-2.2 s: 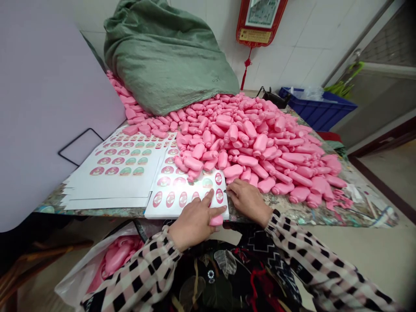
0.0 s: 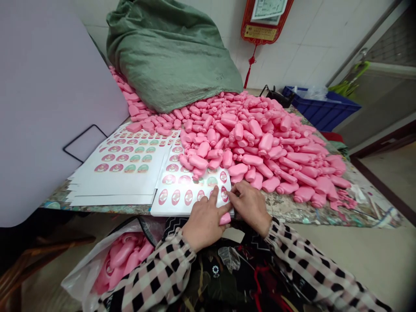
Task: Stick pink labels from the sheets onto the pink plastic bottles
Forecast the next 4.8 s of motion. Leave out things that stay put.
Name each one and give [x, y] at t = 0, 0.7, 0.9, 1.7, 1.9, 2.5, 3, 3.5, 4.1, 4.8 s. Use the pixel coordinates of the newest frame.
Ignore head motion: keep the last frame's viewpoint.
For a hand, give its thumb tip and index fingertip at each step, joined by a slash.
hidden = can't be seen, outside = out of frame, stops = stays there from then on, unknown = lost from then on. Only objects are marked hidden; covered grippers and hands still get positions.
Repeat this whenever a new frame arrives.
pink plastic bottle: [224, 218] [206, 203] [208, 197] [220, 213] [221, 208] [206, 195] [212, 195] [213, 195] [213, 195] [221, 202]
oval pink label: [225, 194] [234, 189] [221, 196] [220, 197] [222, 194] [221, 195] [216, 195] [216, 195] [216, 195] [222, 204]
left hand: [227, 227]/[233, 200] [199, 185]/[218, 192] [199, 177]/[218, 185] [221, 223]/[227, 208] [222, 212]/[228, 214] [200, 182]/[215, 181] [206, 184]/[217, 180] [207, 184]/[216, 179] [208, 184]/[217, 181] [231, 213]/[227, 196]
right hand: [230, 192]/[234, 197] [242, 188]/[245, 191] [230, 195]/[234, 198] [226, 198]/[232, 200] [227, 196]/[233, 201] [230, 194]/[235, 196] [225, 194]/[229, 196] [225, 194]/[227, 196] [224, 194]/[226, 196] [223, 197]/[232, 180]

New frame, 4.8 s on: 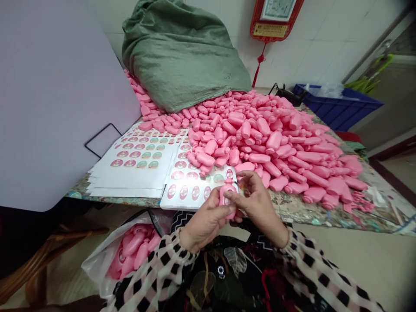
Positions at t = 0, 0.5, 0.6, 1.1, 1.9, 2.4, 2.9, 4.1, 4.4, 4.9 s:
pink plastic bottle: [228, 197] [209, 229] [192, 230] [133, 249] hidden hidden hidden hidden hidden hidden
pink plastic bottle: [205, 159] [205, 159] [205, 159] [205, 159] [205, 159] [207, 159] [217, 200] [204, 194] stops
oval pink label: [228, 198] [209, 231] [191, 231] [133, 245] hidden hidden hidden hidden hidden hidden
left hand: [237, 207]/[234, 191] [216, 245]/[217, 218] [192, 229]/[200, 218] [145, 238]/[144, 244] [140, 222]/[139, 210] [199, 163]/[209, 158] [210, 202]/[223, 192] [218, 197]/[213, 191] stops
right hand: [229, 192]/[239, 176] [213, 217]/[214, 205] [211, 222]/[211, 204] [210, 224]/[208, 222] [207, 229]/[207, 228] [214, 231]/[212, 231] [225, 202]/[223, 194] [229, 187]/[229, 189] stops

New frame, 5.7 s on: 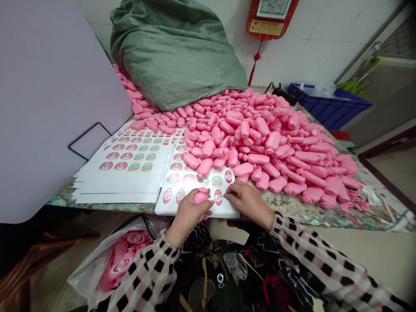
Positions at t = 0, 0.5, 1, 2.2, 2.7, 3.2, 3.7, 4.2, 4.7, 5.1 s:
pink plastic bottle: [201, 198] [203, 199] [207, 199] [207, 206] [208, 207] [210, 208] [204, 205] [204, 207] [120, 250] hidden
pink plastic bottle: [243, 169] [243, 169] [243, 169] [243, 169] [243, 169] [243, 169] [243, 169] [243, 169] [242, 170] [232, 177]
oval pink label: [218, 198] [218, 198] [218, 198] [211, 209] [211, 208] [212, 207] [205, 204] [205, 207] [120, 248] hidden
left hand: [215, 200]/[210, 193] [215, 202]/[210, 193] [214, 208]/[215, 191] [200, 185]/[214, 188] [201, 184]/[217, 188] [204, 187]/[220, 190] [204, 189]/[211, 188] [199, 190]/[210, 192] [140, 242]/[134, 239] [146, 233]/[149, 225]
right hand: [227, 195]/[227, 196] [226, 194]/[226, 196] [224, 193]/[226, 197] [221, 204]/[223, 208] [219, 203]/[223, 206] [220, 203]/[223, 206] [223, 198]/[227, 197] [209, 217]/[217, 200] [248, 178]/[239, 168] [237, 186]/[228, 174]

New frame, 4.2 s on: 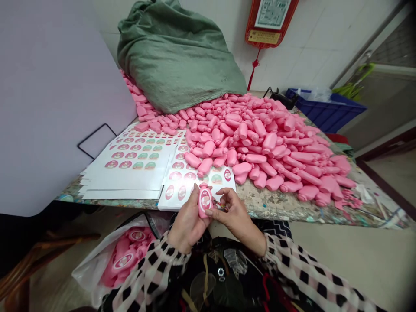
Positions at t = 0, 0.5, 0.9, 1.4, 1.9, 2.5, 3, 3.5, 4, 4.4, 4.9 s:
pink plastic bottle: [205, 201] [125, 241] hidden hidden hidden hidden hidden hidden hidden hidden hidden
pink plastic bottle: [242, 168] [240, 169] [230, 175] [188, 220] [194, 196] [194, 195] [194, 195] [206, 215] [208, 217] [193, 216] [203, 200]
oval pink label: [205, 201] [125, 240] hidden hidden hidden hidden hidden hidden hidden hidden hidden
oval pink label: hidden [206, 194] [206, 194] [206, 194] [206, 194] [206, 194] [206, 194] [206, 194] [205, 187] [214, 187] [207, 199]
left hand: [200, 186]/[210, 188] [143, 235]/[137, 233] [150, 225]/[153, 219] [198, 214]/[198, 204] [198, 202]/[197, 194] [199, 202]/[199, 193] [199, 202]/[199, 187] [208, 222]/[213, 198] [206, 221]/[214, 199] [195, 198]/[205, 193] [197, 177]/[213, 181]
right hand: [209, 211]/[217, 196] [246, 177]/[237, 168] [236, 184]/[227, 172] [219, 195]/[215, 194] [215, 187]/[216, 190] [214, 193]/[215, 195] [213, 191]/[214, 194] [210, 190]/[214, 193] [210, 184]/[213, 188] [219, 185]/[225, 187] [214, 195]/[220, 197]

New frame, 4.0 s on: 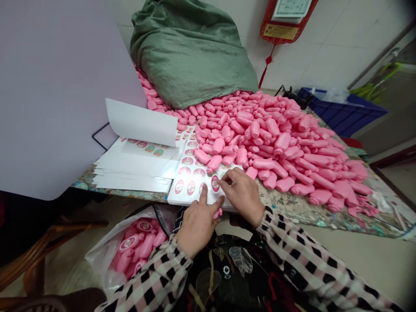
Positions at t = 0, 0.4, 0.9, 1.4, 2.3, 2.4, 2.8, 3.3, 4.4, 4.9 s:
pink plastic bottle: [217, 213] [206, 211] [217, 197] [218, 196] [217, 195] [221, 199] [188, 210] [132, 247] hidden hidden
pink plastic bottle: [252, 173] [252, 173] [252, 173] [252, 173] [252, 173] [252, 173] [252, 173] [251, 172] [239, 186] [240, 185]
oval pink label: [215, 184] [226, 184] [219, 196] [218, 196] [215, 195] [220, 200] [186, 208] hidden hidden hidden
left hand: [214, 218]/[223, 196] [207, 193]/[215, 190] [209, 173]/[225, 178] [209, 174]/[225, 177] [206, 179]/[223, 184] [209, 181]/[228, 190] [197, 204]/[195, 199] [140, 247]/[132, 238] [238, 192]/[238, 186] [241, 192]/[239, 182]
right hand: [220, 181]/[223, 185] [231, 182]/[236, 185] [227, 191]/[231, 194] [225, 192]/[229, 195] [233, 186]/[237, 184] [222, 194]/[227, 187] [226, 203]/[227, 198] [254, 181]/[244, 177] [250, 174]/[247, 175] [246, 170]/[244, 173]

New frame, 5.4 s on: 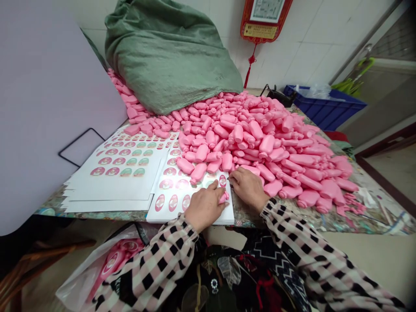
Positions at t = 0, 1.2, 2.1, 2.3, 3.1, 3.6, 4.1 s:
pink plastic bottle: [224, 198] [223, 198] [225, 198] [225, 199] [203, 208] [205, 213] [206, 214]
oval pink label: [222, 180] [222, 180] [223, 181] [222, 180] [213, 197] [209, 206] [212, 210]
left hand: [227, 203]/[226, 192] [227, 204]/[226, 191] [231, 204]/[229, 189] [234, 203]/[229, 190] [193, 181]/[212, 182] [194, 185]/[217, 187] [213, 194]/[220, 188]
right hand: [231, 178]/[231, 180] [231, 178]/[229, 180] [227, 178]/[230, 181] [226, 177]/[229, 182] [221, 193]/[225, 196] [216, 202]/[220, 205] [218, 205]/[221, 208]

